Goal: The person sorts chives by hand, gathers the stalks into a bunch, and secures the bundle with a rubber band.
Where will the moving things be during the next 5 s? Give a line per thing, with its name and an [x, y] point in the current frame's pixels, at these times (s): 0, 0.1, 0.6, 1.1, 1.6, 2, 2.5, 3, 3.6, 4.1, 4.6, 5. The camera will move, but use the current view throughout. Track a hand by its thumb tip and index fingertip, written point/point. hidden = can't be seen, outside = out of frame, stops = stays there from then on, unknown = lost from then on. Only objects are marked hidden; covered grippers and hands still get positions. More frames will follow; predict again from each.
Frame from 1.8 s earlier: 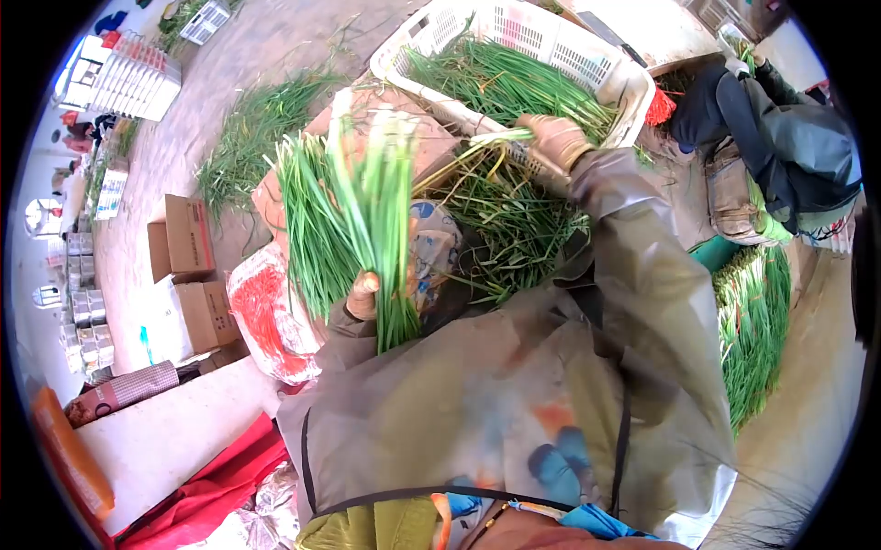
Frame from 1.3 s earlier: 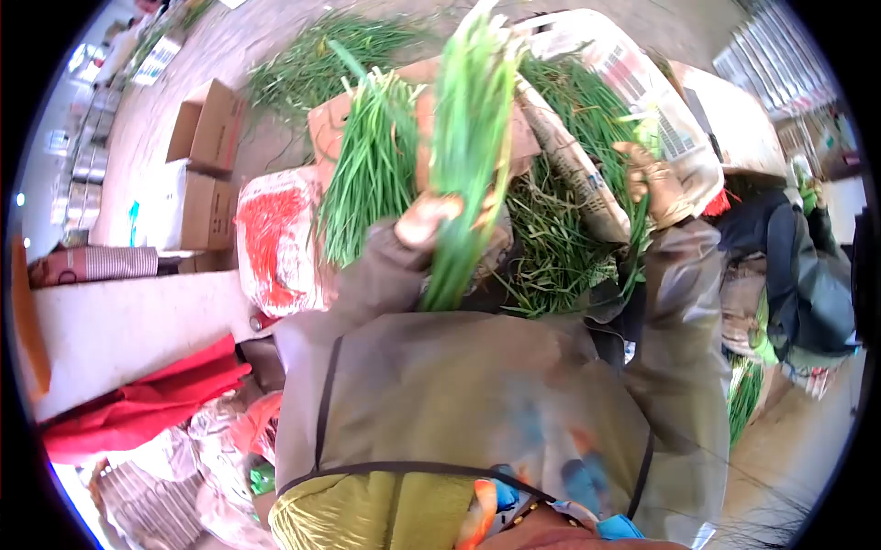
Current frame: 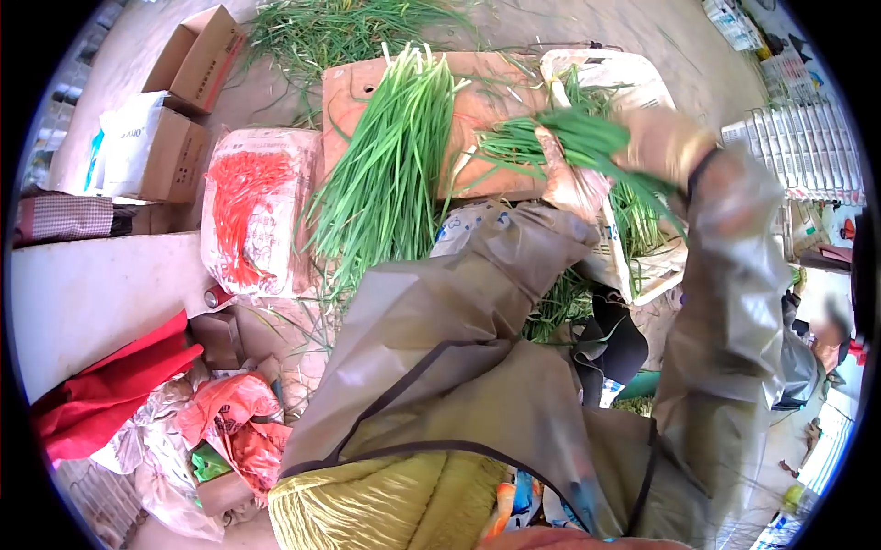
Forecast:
large bunch of green chives: [564, 142] [556, 159] [670, 271] [576, 347] [554, 349] [578, 363] [578, 350] [577, 333] [546, 313] [538, 317] [530, 309] [541, 294]
left hand: [540, 133]/[583, 119] [565, 147]/[593, 146] [619, 338]/[659, 289] [524, 413]/[539, 383] [512, 391]/[528, 375] [513, 390]/[538, 368] unknown
right hand: [620, 166]/[611, 136] [622, 207]/[614, 171] [700, 278]/[686, 241] [662, 290]/[635, 282] [712, 336]/[694, 325] [702, 314]/[685, 301] [746, 351]/[737, 339] [700, 297]/[676, 290] [616, 350]/[591, 325] [646, 327]/[655, 321] [600, 305]/[597, 299] [583, 263]/[560, 269]

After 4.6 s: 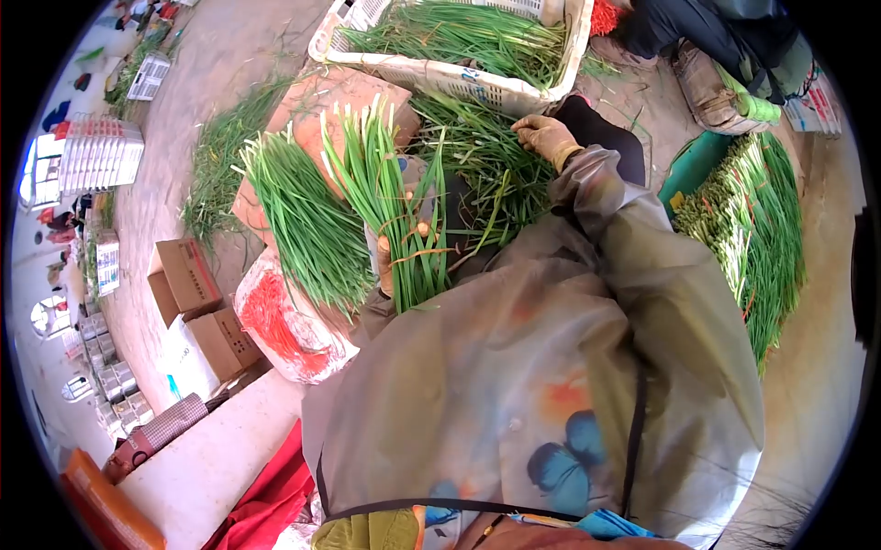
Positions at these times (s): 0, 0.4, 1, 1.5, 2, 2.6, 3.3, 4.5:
large bunch of green chives: [392, 206] [387, 189] [319, 217] [367, 188] [368, 188] [373, 184] [356, 191] [372, 180]
left hand: [377, 239]/[402, 195] [378, 237]/[394, 190] [340, 276]/[365, 224] [382, 238]/[409, 205] [393, 238]/[402, 203] [398, 229]/[407, 192] [363, 225]/[384, 195] [387, 215]/[414, 193]
right hand: [518, 130]/[513, 129] [440, 125]/[438, 147] [519, 40]/[521, 40] [431, 124]/[432, 125] [411, 157]/[422, 152] [405, 164]/[413, 159] [456, 110]/[459, 114] [431, 146]/[432, 152]

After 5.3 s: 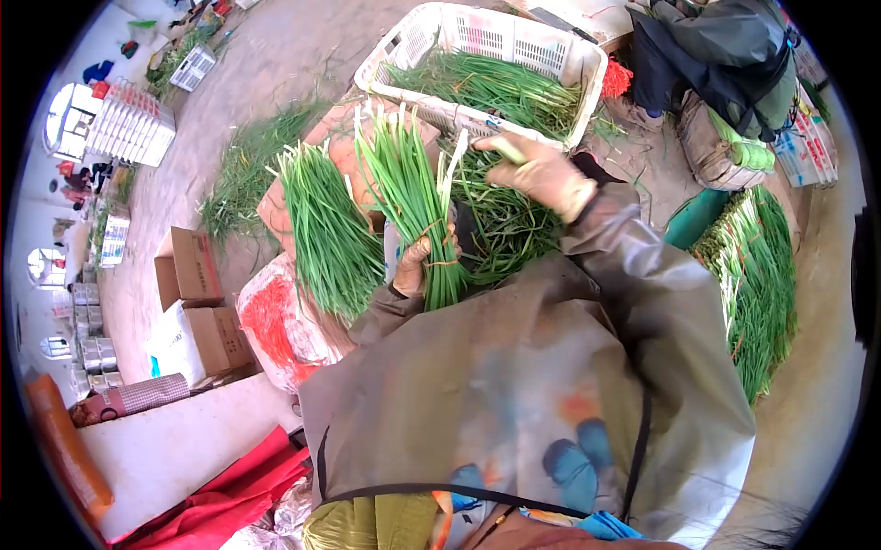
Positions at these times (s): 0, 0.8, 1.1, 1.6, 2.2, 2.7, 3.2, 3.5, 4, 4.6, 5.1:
large bunch of green chives: [420, 203] [407, 210] [394, 221] [416, 197] [423, 205] [399, 221] [381, 221] [390, 215] [393, 220] [403, 225] [410, 225]
small bunch of green chives: [530, 168] [503, 216] [526, 279] [494, 160] [524, 175] [578, 168] [530, 153] [510, 222] [514, 227] [549, 181] [513, 207]
left hand: [425, 243]/[448, 228] [420, 246]/[439, 229] [402, 247]/[426, 223] [428, 249]/[443, 219] [428, 279]/[444, 230] [414, 288]/[430, 260] [396, 291]/[424, 247] [394, 280]/[427, 229] [392, 286]/[423, 247] [404, 296]/[426, 269] [413, 299]/[421, 269]
right hand: [495, 168]/[491, 148] [453, 238]/[453, 236] [500, 311]/[492, 302] [454, 154]/[452, 144] [471, 134]/[467, 134] [537, 100]/[533, 105] [530, 63]/[538, 58] [443, 189]/[439, 178] [451, 190]/[454, 190] [502, 118]/[506, 126] [463, 143]/[462, 151]

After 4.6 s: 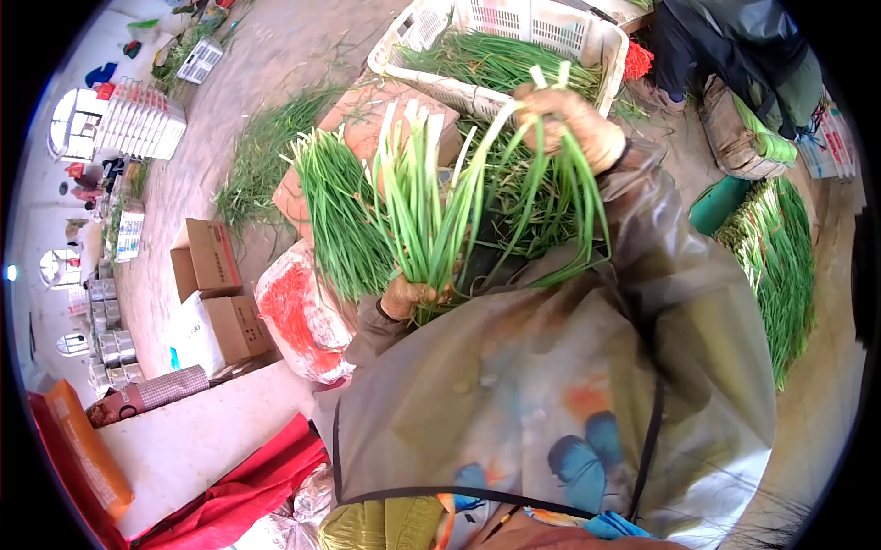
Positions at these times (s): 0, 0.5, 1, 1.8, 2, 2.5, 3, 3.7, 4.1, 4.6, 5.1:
large bunch of green chives: [424, 213] [431, 213] [422, 216] [383, 227] [395, 217] [427, 204] [404, 214] [423, 210] [417, 220] [430, 208] [388, 253]
small bunch of green chives: [578, 172] [539, 196] [512, 202] [597, 150] [544, 173] [509, 214] [540, 194] [494, 208] [518, 203] [493, 211] [543, 159]
left hand: [426, 287]/[448, 258] [435, 291]/[444, 258] [430, 287]/[454, 244] [392, 265]/[400, 230] [400, 269]/[432, 235] [442, 247]/[447, 224] [404, 236]/[425, 212] [425, 239]/[443, 217] [406, 233]/[430, 220] [436, 209]/[443, 187] [407, 277]/[409, 239]
right hand: [528, 104]/[532, 112] [485, 129]/[484, 136] [468, 138]/[463, 144] [617, 40]/[605, 48] [533, 75]/[527, 88] [442, 184]/[442, 166] [517, 140]/[519, 146] [428, 175]/[431, 158] [462, 160]/[456, 157] [433, 174]/[436, 159] [536, 70]/[543, 78]

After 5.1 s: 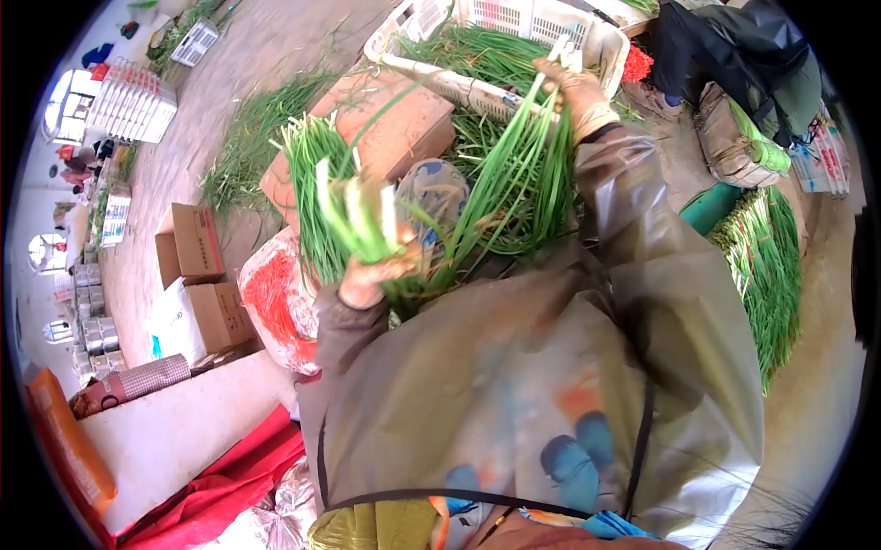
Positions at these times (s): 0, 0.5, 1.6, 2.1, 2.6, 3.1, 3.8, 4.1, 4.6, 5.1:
large bunch of green chives: [379, 241] [384, 208] [408, 217] [421, 202] [419, 200] [420, 201] [403, 214] [398, 218] [369, 230] [417, 200]
small bunch of green chives: [540, 154] [558, 157] [524, 181] [491, 212] [494, 216] [499, 219] [504, 227] [504, 235] [518, 189] [604, 129]
left hand: [398, 266]/[401, 228] [371, 204]/[405, 191] [402, 209]/[422, 201] [445, 210]/[441, 185] [443, 211]/[435, 185] [442, 213]/[433, 190] [430, 226]/[425, 212] [428, 238]/[417, 209] [397, 243]/[386, 206] [419, 200]/[434, 191]
right hand: [539, 65]/[545, 73] [533, 87]/[529, 92] [483, 128]/[491, 121] [434, 189]/[442, 182] [441, 200]/[442, 184] [455, 207]/[453, 193] [460, 215]/[453, 198] [464, 225]/[460, 211] [494, 141]/[497, 144] [592, 72]/[574, 76]

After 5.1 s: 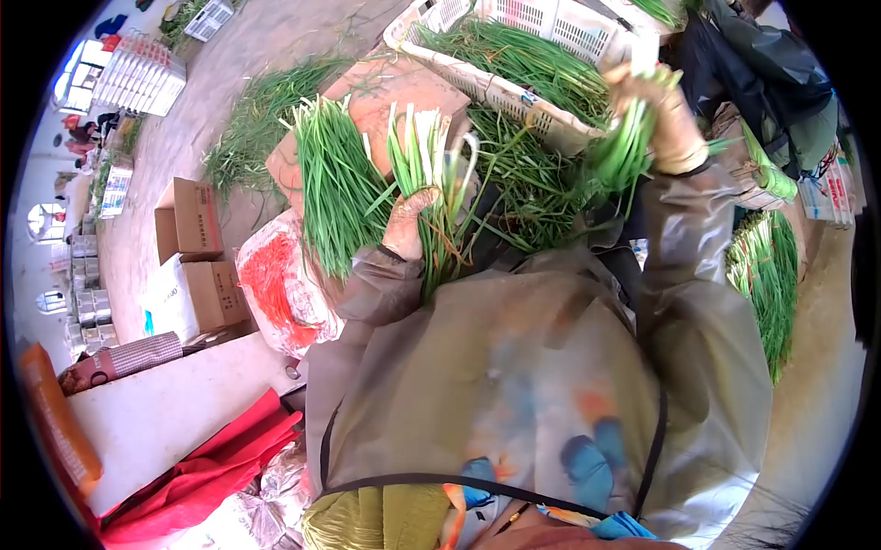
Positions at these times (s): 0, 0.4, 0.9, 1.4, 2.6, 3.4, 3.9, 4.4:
small bunch of green chives: [626, 140] [509, 206] [514, 212] [556, 176] [509, 214] [510, 207] [508, 202] [534, 188]
left hand: [433, 193]/[447, 185] [435, 192]/[456, 178] [457, 198]/[453, 174] [413, 188]/[426, 171] [441, 188]/[447, 174] [441, 198]/[446, 185] [443, 190]/[447, 178] [452, 203]/[445, 184]
right hand: [621, 83]/[602, 85] [465, 176]/[469, 165] [474, 182]/[478, 168] [543, 125]/[540, 128] [461, 182]/[463, 175] [481, 199]/[477, 195] [481, 179]/[479, 176] [526, 154]/[512, 149]

